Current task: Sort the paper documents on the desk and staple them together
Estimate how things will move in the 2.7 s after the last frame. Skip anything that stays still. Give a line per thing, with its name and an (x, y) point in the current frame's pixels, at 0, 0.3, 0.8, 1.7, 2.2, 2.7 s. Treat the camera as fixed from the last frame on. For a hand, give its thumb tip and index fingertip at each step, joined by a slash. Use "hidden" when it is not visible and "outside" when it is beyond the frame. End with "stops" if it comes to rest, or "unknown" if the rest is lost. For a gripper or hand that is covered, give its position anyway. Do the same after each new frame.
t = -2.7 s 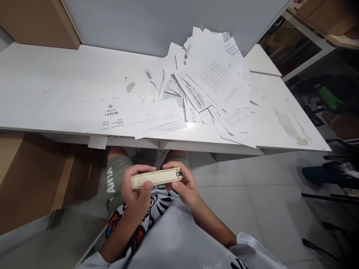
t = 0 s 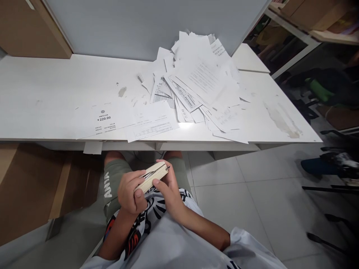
left hand: (139, 189)/(144, 180) (139, 189)/(144, 180) (137, 189)/(144, 180) (134, 190)/(141, 181) (132, 191)/(139, 182) (135, 187)/(134, 177)

